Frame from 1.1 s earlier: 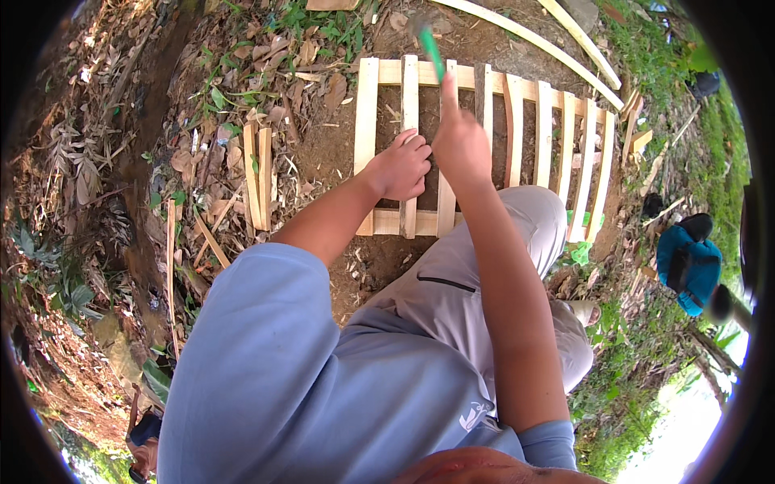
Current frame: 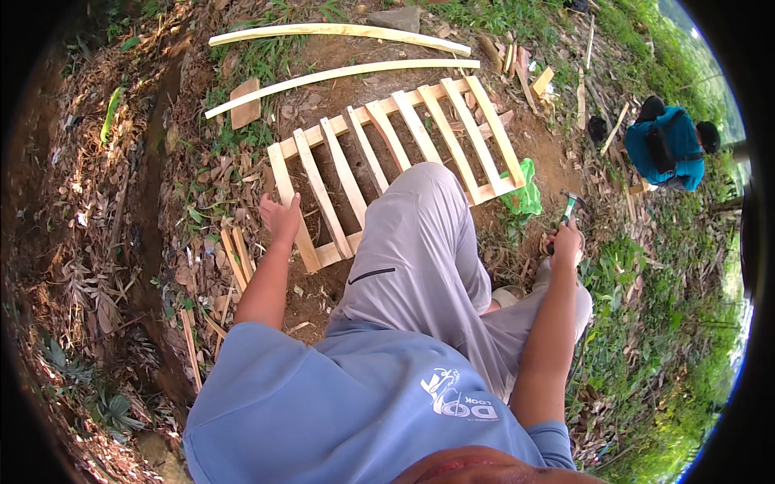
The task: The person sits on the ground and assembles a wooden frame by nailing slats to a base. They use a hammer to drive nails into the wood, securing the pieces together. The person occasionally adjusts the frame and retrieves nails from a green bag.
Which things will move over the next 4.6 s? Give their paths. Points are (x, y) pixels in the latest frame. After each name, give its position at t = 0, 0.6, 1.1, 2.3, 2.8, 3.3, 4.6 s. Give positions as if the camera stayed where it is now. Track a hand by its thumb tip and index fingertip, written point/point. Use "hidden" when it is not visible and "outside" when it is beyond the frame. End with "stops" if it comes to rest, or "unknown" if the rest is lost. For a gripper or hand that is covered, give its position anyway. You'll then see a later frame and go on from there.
slatted wooden frame: (385, 163) (379, 173) (413, 107) (540, 87) (519, 28) (145, 83) (372, 140)
green-handled hammer: (568, 214) (559, 215) (559, 214) (575, 222) (567, 225) (562, 221) (567, 260)
left hand: (298, 196)/(281, 194) (291, 192)/(297, 194) (401, 91)/(404, 69) (600, 42)/(600, 39) unknown
right hand: (561, 224)/(561, 218) (552, 224)/(549, 223) (553, 230)/(550, 223) (566, 232)/(561, 232) (557, 231)/(555, 232) (556, 226)/(552, 229) (569, 260)/(564, 257)

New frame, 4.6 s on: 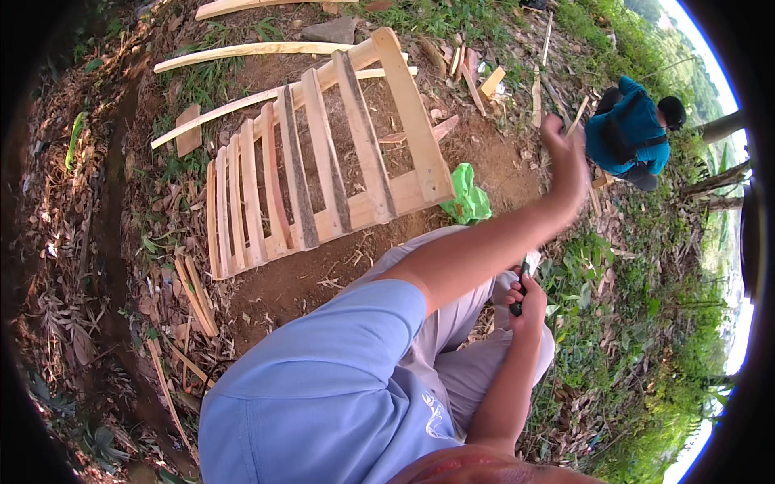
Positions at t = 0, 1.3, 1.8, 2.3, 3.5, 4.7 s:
slatted wooden frame: (303, 163) (343, 197) (306, 206) (288, 222) (278, 223) (278, 226)
green-handled hammer: (523, 276) (529, 241) (517, 237) (529, 253) (526, 246) (524, 249)
left hand: (535, 113)/(531, 111) (248, 202)/(228, 197) (207, 226)/(195, 230) (213, 215)/(207, 211) (354, 223)/(333, 200) (344, 179)/(327, 164)
right hand: (526, 276)/(520, 272) (529, 249)/(522, 247) (514, 245)/(510, 246) (527, 261)/(521, 259) (519, 267)/(512, 264) (521, 265)/(515, 267)

